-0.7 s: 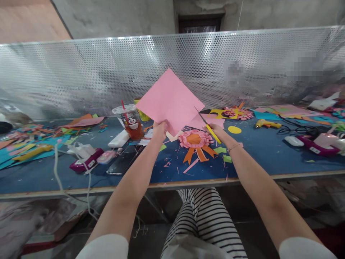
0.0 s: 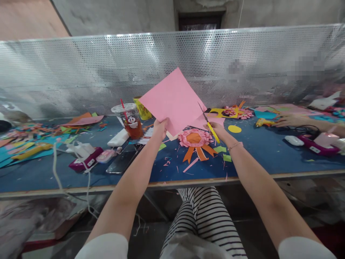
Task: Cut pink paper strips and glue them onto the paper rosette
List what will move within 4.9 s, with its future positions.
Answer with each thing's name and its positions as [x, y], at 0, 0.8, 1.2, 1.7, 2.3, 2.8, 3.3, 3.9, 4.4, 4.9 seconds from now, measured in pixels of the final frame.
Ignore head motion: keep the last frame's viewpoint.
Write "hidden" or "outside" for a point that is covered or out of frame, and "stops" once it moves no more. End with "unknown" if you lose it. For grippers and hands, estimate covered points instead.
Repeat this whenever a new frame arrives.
pink paper sheet: [174, 101] [171, 99] [170, 97] [171, 97] [170, 97] [170, 97] [170, 96] [169, 95] [170, 96] [174, 98]

